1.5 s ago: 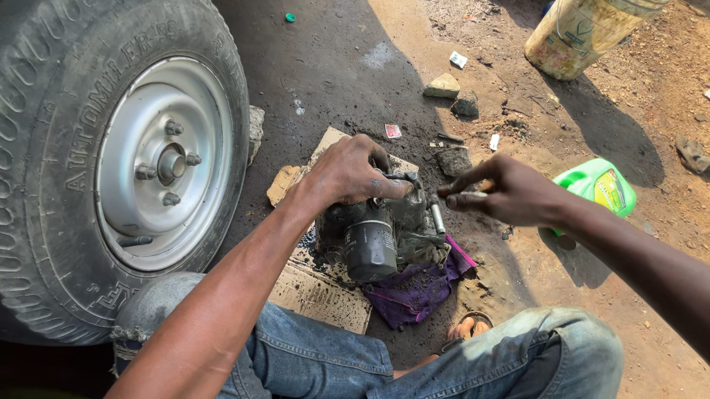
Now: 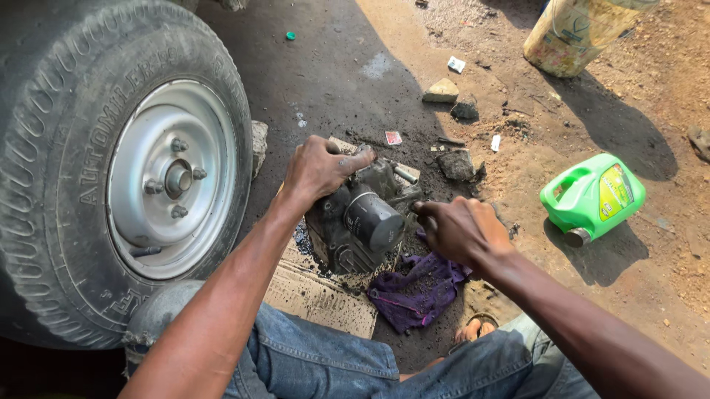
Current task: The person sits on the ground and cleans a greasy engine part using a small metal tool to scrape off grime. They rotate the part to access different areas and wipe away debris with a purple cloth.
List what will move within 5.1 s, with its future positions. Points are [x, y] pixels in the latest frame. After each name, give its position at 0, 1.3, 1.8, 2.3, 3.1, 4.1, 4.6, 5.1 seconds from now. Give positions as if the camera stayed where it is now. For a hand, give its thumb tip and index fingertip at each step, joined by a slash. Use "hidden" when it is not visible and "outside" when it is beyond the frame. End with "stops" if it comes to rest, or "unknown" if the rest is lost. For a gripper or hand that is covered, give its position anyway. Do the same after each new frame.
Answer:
greasy engine cover with oil filter: [361, 219] [368, 216] [370, 212] [364, 210] [359, 208] [375, 225] [377, 250] [377, 248]
flat metal scraper blade: [413, 206] [441, 140] [431, 161] [402, 172] [398, 172] [467, 178] [432, 181] [419, 175]
left hand: [372, 162]/[345, 171] [375, 166]/[355, 171] [380, 163]/[353, 175] [376, 157]/[347, 172] [367, 158]/[351, 160] [373, 192]/[356, 180] [360, 194]/[358, 197] [365, 190]/[361, 194]
right hand: [427, 216]/[415, 209] [458, 132]/[464, 109] [485, 106]/[448, 116] [440, 129]/[436, 161] [432, 143]/[429, 167] [542, 114]/[511, 130] [467, 132]/[452, 143] [461, 132]/[425, 159]

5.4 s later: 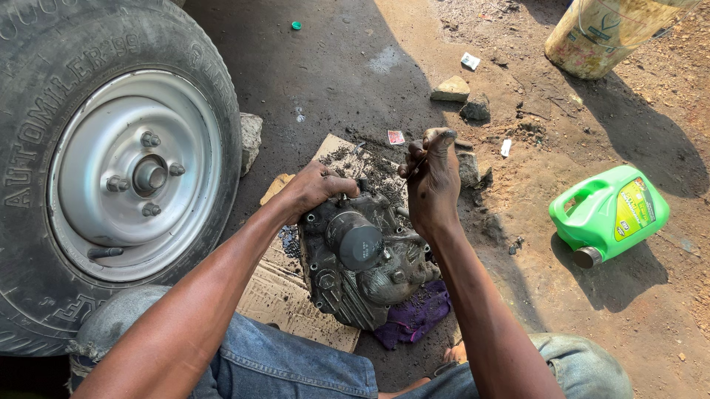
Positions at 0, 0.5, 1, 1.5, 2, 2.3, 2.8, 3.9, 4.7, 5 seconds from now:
flat metal scraper blade: [410, 173] [395, 213] [416, 222] [409, 216] [403, 209] [399, 205] hidden [407, 192] [393, 197] [377, 216]
right hand: [457, 136]/[426, 147] [414, 143]/[395, 157] [457, 150]/[428, 177] [423, 162]/[406, 197] [422, 164]/[397, 192] [449, 158]/[422, 184] [428, 163]/[404, 190] [475, 149]/[444, 174] [447, 167]/[429, 178] [416, 164]/[391, 189]

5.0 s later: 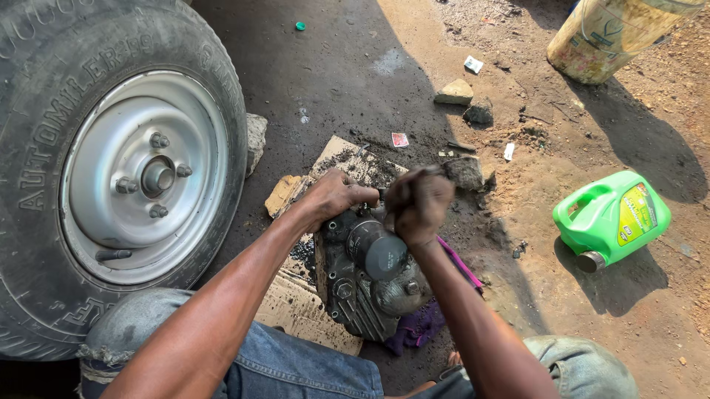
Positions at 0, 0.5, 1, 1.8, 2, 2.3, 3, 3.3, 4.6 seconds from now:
greasy engine cover with oil filter: [372, 273] [372, 272] [378, 275] [374, 273] [373, 273] [375, 276] [368, 259] [368, 252] [370, 257]
flat metal scraper blade: [390, 219] [390, 221] [392, 205] [399, 213] [399, 208] [407, 211] [442, 194] [424, 190] [419, 192]
left hand: [370, 204]/[365, 208] [371, 205]/[365, 210] [379, 202]/[356, 211] [371, 202]/[359, 211] [367, 201]/[359, 209] [368, 205]/[358, 214] [359, 202]/[354, 205] [350, 188]/[338, 200] [367, 194]/[348, 204]
right hand: [430, 168]/[404, 192] [415, 174]/[407, 201] [443, 159]/[428, 194] [429, 181]/[427, 206] [444, 174]/[436, 202] [446, 173]/[439, 206] [526, 139]/[486, 179] [507, 148]/[483, 171] [503, 146]/[481, 173]

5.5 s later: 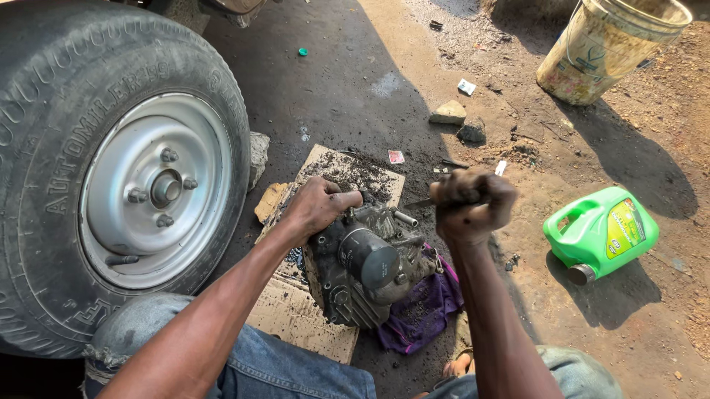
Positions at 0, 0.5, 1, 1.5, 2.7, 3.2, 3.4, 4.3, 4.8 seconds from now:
greasy engine cover with oil filter: [369, 264] [372, 268] [381, 268] [385, 268] [380, 275] [391, 266] [400, 270] [415, 286] [418, 285]
flat metal scraper blade: [426, 203] [409, 220] [407, 206] [439, 183] hidden [427, 182] [461, 191] [445, 241] [432, 258]
left hand: [359, 205]/[346, 211] [369, 194]/[346, 215] [370, 174]/[343, 210] [366, 164]/[379, 201] [378, 201]/[364, 211] [394, 182]/[378, 176] [392, 248]/[399, 193] [396, 303]/[402, 193] [404, 302]/[410, 194]
right hand: [499, 172]/[477, 202] [472, 161]/[455, 194] [500, 151]/[472, 169] [527, 123]/[492, 152] [377, 173]/[391, 201] [498, 86]/[465, 141] [584, 109]/[523, 152] [546, 174]/[501, 226] [519, 205]/[485, 254]

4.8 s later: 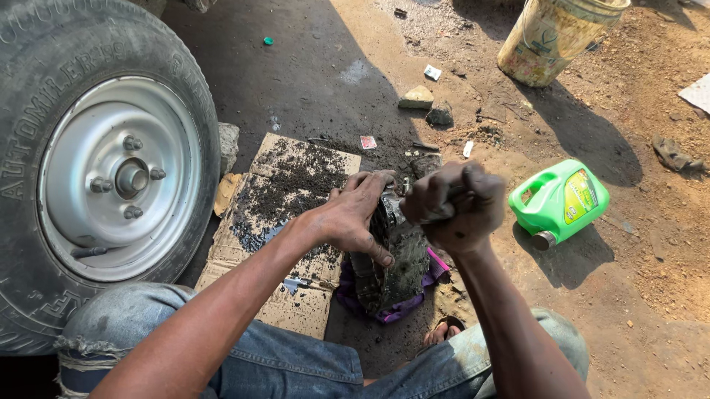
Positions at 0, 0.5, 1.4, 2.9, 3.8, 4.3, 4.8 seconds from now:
flat metal scraper blade: [408, 219] [404, 239] [443, 210] [407, 239] hidden hidden [446, 221]
left hand: [384, 271]/[386, 170] [386, 269]/[388, 170] [389, 269]/[390, 172] [400, 271]/[394, 175] [401, 264]/[389, 173] [402, 268]/[389, 174] [397, 271]/[391, 175]
right hand: [483, 165]/[455, 214] [476, 180]/[446, 225] [562, 150]/[504, 188] [487, 208]/[457, 237] [481, 228]/[461, 247] [474, 229]/[454, 249] [527, 213]/[496, 228]

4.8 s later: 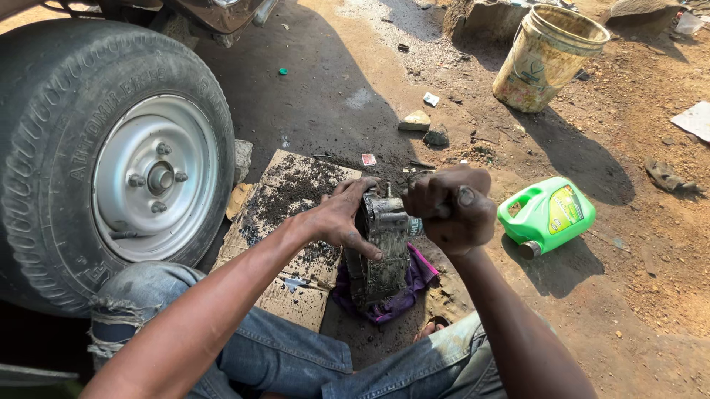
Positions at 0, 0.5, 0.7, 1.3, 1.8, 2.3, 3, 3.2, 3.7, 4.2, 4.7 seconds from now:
greasy engine cover with oil filter: [380, 250] [380, 256] [378, 257] [380, 250] [376, 255] [373, 255] [361, 245] stops
flat metal scraper blade: [404, 206] [388, 235] [384, 244] [382, 180] [369, 205] [362, 210] [388, 166] [398, 182] [409, 190] [386, 205] [397, 173]
left hand: [373, 261]/[373, 180] [373, 266]/[369, 182] [370, 268]/[369, 182] [380, 265]/[373, 182] [376, 265]/[383, 186] [376, 264]/[385, 187] [346, 263]/[347, 180] [346, 264]/[350, 183] [352, 267]/[351, 185] stops
right hand: [463, 195]/[448, 215] [417, 201]/[412, 227] [407, 206]/[400, 232] [393, 99]/[404, 138] [375, 109]/[378, 163] [346, 124]/[361, 171] [441, 81]/[412, 122] [455, 116]/[430, 144] [476, 144]/[447, 163] [465, 140]/[440, 165] [452, 106]/[432, 128]

